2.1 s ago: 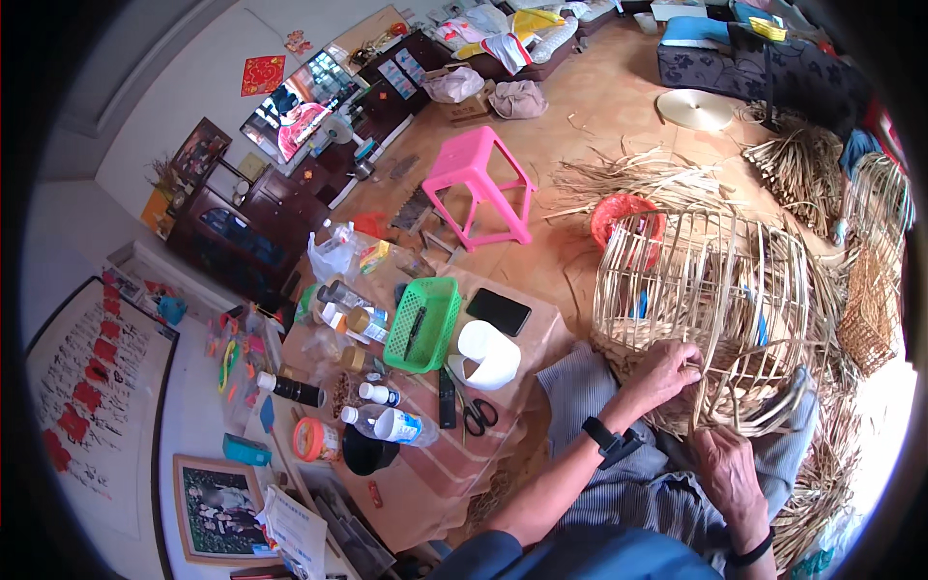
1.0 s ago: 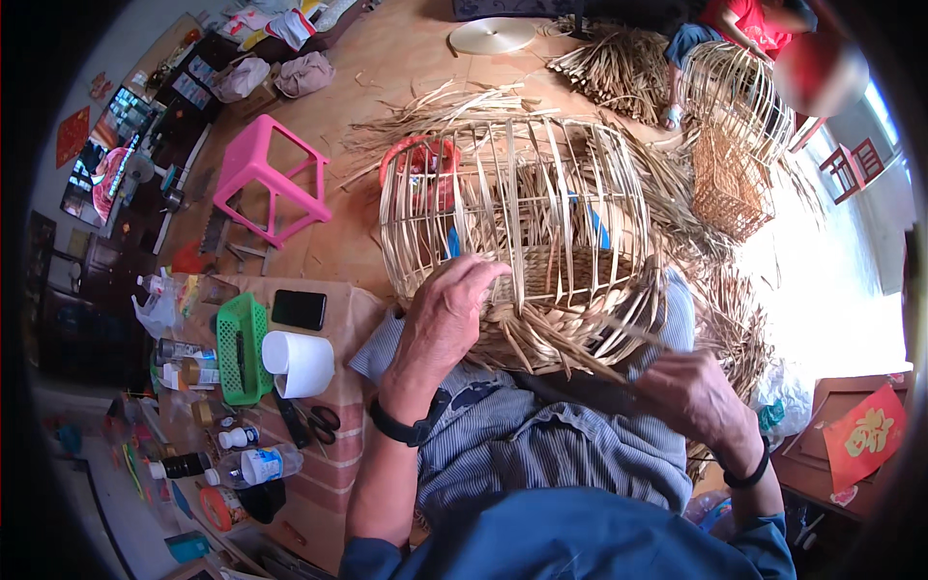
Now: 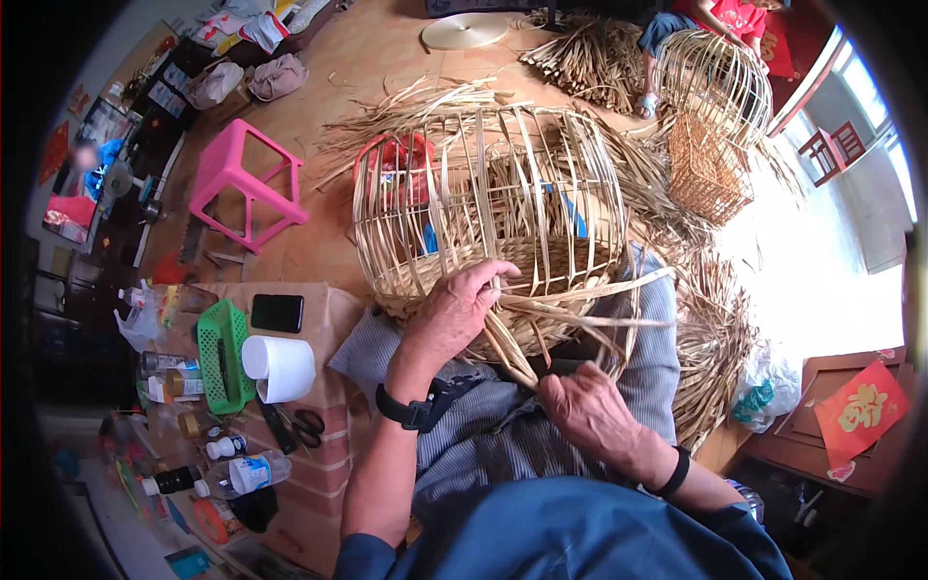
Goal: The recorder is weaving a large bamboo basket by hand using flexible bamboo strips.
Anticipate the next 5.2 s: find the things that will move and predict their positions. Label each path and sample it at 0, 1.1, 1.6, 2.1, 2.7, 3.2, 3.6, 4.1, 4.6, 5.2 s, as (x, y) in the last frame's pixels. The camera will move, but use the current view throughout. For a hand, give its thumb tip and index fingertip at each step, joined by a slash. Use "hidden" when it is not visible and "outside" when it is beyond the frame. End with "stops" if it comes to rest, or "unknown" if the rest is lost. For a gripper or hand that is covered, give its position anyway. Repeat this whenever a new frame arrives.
bunch of flexible weaving strips: (536, 336) (530, 319) (509, 339) (515, 345) (522, 346) (522, 344) (515, 330) (512, 332) (517, 334) (533, 313)
left hand: (498, 295)/(510, 275) (491, 291)/(512, 257) (488, 297)/(504, 278) (495, 295)/(510, 267) (508, 295)/(501, 287) (505, 298)/(511, 269) (500, 281)/(513, 256) (503, 289)/(511, 268) (504, 291)/(512, 267) (505, 296)/(512, 275)
right hand: (550, 399)/(557, 398) (568, 325)/(568, 313) (518, 379)/(523, 371) (534, 375)/(534, 356) (550, 366)/(551, 348) (550, 365)/(550, 343) (518, 331)/(524, 307) (515, 352)/(521, 317) (521, 359)/(539, 349) (555, 306)/(574, 303)

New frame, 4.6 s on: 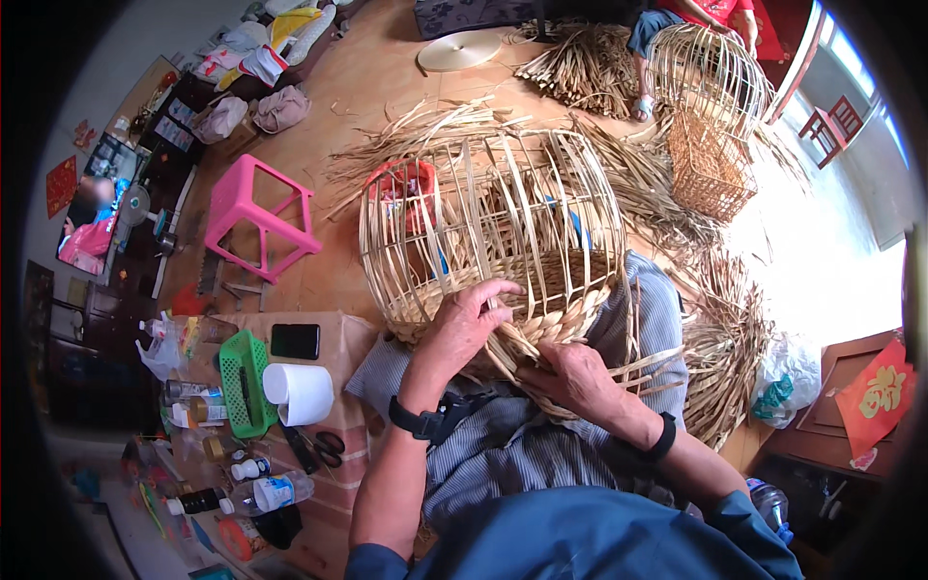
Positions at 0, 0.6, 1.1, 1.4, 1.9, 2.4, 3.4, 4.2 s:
bunch of flexible weaving strips: (522, 351) (536, 329) (553, 335) (541, 342) (583, 326) (564, 314) (552, 238) (517, 234)
left hand: (507, 310)/(513, 286) (508, 315)/(514, 294) (517, 319)/(519, 299) (524, 315)/(523, 295) (528, 348)/(525, 318) (517, 332)/(506, 311) (532, 306)/(518, 283) (538, 294)/(527, 296)
right hand: (528, 374)/(545, 364) (557, 322)/(576, 317) (531, 403)/(543, 366) (532, 407)/(536, 390) (654, 316)/(636, 337) (617, 349)/(602, 349) (539, 243)/(541, 252) (547, 267)/(545, 238)

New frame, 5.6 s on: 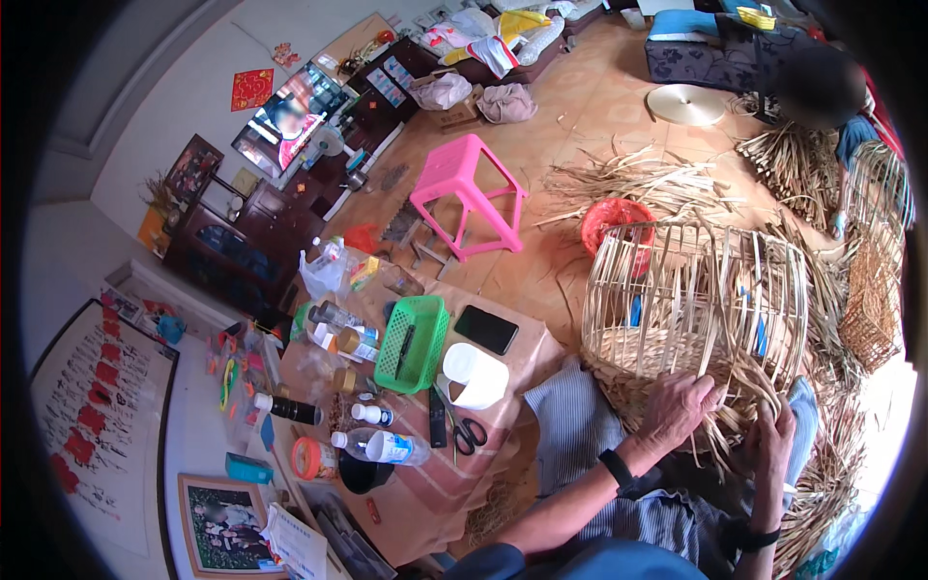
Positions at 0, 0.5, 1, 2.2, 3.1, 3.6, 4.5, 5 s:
bunch of flexible weaving strips: (754, 384) (747, 374) (727, 347) (687, 433) (700, 437) (685, 422) (691, 419) (706, 399)
left hand: (724, 388)/(701, 395) (726, 396)/(699, 402) (679, 375)/(656, 384) (670, 373)/(654, 380) (623, 362)/(640, 356) (656, 389)/(670, 377) (653, 390)/(663, 383) (669, 405)/(667, 385)
right hand: (762, 405)/(758, 401) (748, 394)/(748, 405) (737, 380)/(729, 376) (697, 455)/(687, 468) (760, 483)/(771, 486) (642, 461)/(657, 453) (703, 434)/(691, 459) (736, 390)/(704, 410)

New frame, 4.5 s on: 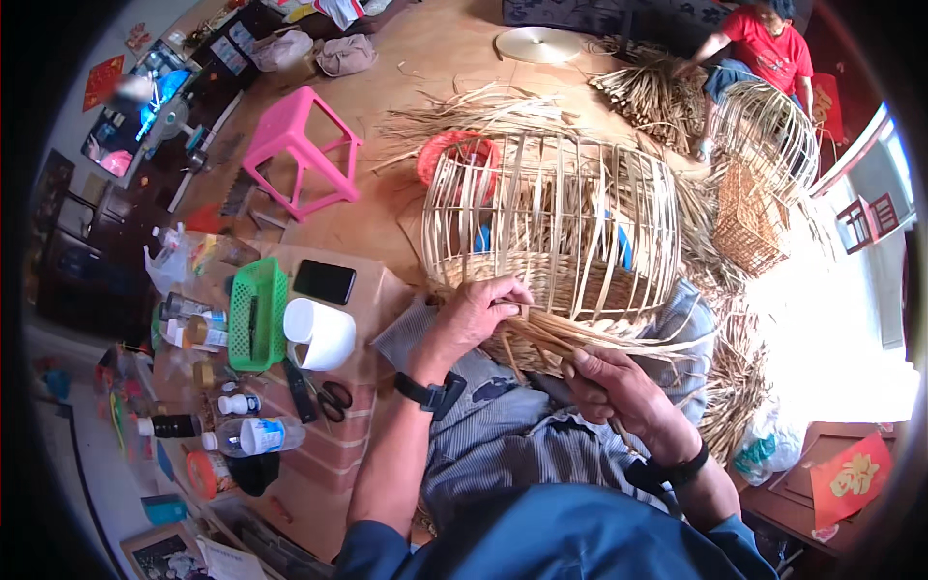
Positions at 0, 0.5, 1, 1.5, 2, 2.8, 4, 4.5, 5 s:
bunch of flexible weaving strips: (566, 333) (577, 309) (570, 273) (573, 258) (565, 250) (541, 264) (579, 324) (579, 287) (574, 313)
left hand: (514, 311)/(524, 302) (536, 323)/(529, 303) (530, 306)/(517, 303) (543, 304)/(537, 284) (555, 296)/(547, 295) (564, 305)/(552, 303) (564, 318)/(553, 308) (553, 307)/(548, 299) (524, 301)/(532, 288)
right hand: (584, 346)/(578, 375) (610, 294)/(578, 320) (572, 326)/(570, 301) (557, 270)/(561, 267) (555, 263)/(557, 264) (560, 277)/(556, 261) (576, 337)/(591, 342) (565, 295)/(583, 267) (581, 338)/(592, 330)

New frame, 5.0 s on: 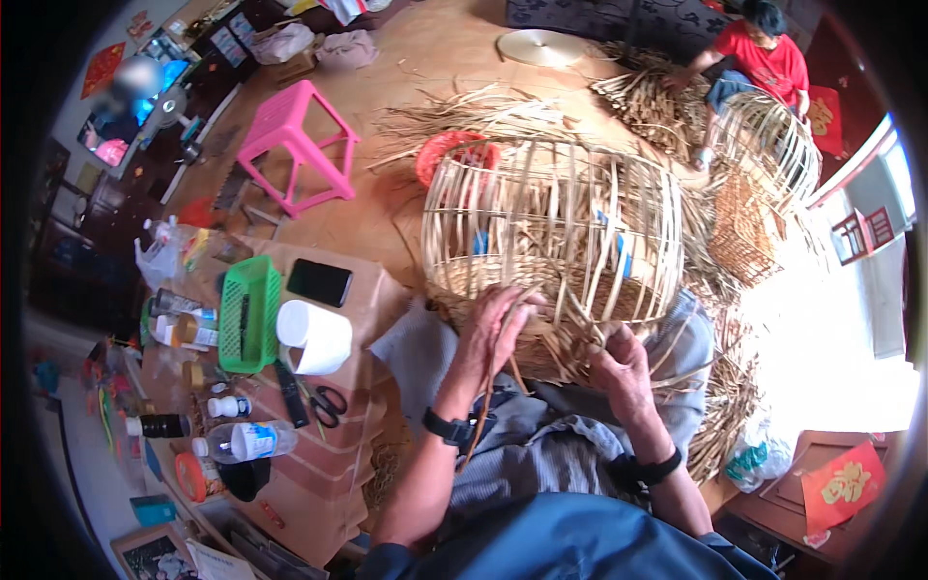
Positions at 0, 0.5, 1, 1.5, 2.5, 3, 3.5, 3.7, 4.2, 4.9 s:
bunch of flexible weaving strips: (577, 322) (597, 324) (602, 364) (615, 361) (640, 362) (604, 345) (604, 344) (605, 346) (595, 347) (593, 328)
left hand: (527, 309)/(535, 296) (394, 275)/(408, 272) (552, 328)/(560, 314) (551, 321)/(552, 311) (542, 324)/(544, 299) (554, 321)/(544, 305) (557, 319)/(548, 300) (558, 317)/(548, 298) (559, 317)/(552, 304) (571, 329)/(555, 311)
right hand: (584, 347)/(595, 340) (611, 336)/(608, 338) (672, 360)/(647, 375) (691, 370)/(670, 367) (568, 349)/(576, 339) (562, 369)/(578, 357) (575, 356)/(568, 362) (569, 370)/(579, 366) (544, 379)/(546, 370) (584, 328)/(595, 345)

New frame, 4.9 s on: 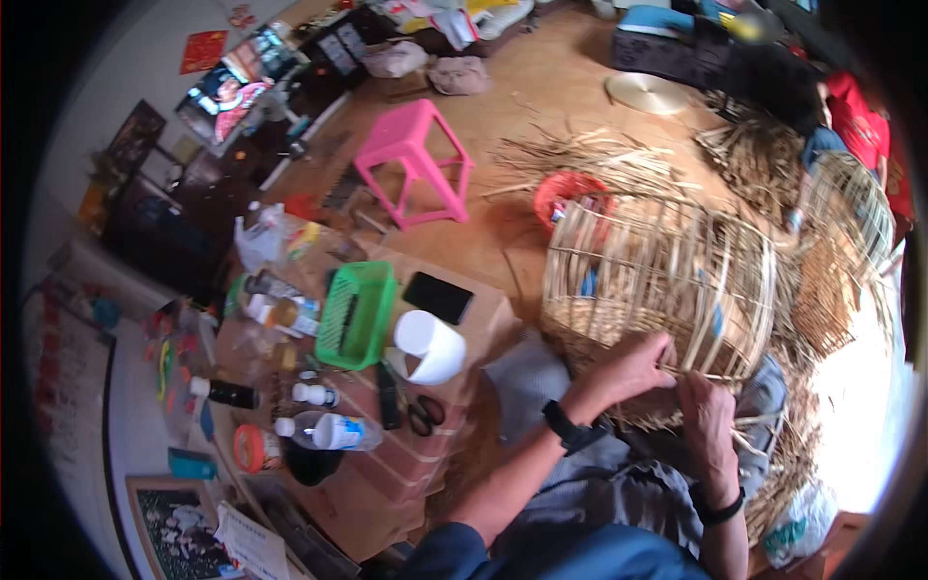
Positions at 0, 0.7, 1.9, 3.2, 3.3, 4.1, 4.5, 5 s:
bunch of flexible weaving strips: (689, 380) (685, 380) (688, 387) (682, 371) (676, 368) (681, 355) (690, 344) (704, 327)
left hand: (670, 378)/(658, 359) (661, 366)/(663, 359) (660, 345)/(660, 346) (678, 350)/(689, 332) (670, 351)/(678, 334) (681, 339)/(682, 318) (679, 343)/(679, 325) (682, 346)/(679, 330)
right hand: (681, 379)/(687, 396) (680, 389)/(687, 399) (686, 416)/(686, 397) (699, 354)/(691, 345) (697, 348)/(693, 341) (692, 345)/(694, 337) (699, 348)/(704, 335) (729, 320)/(731, 308)

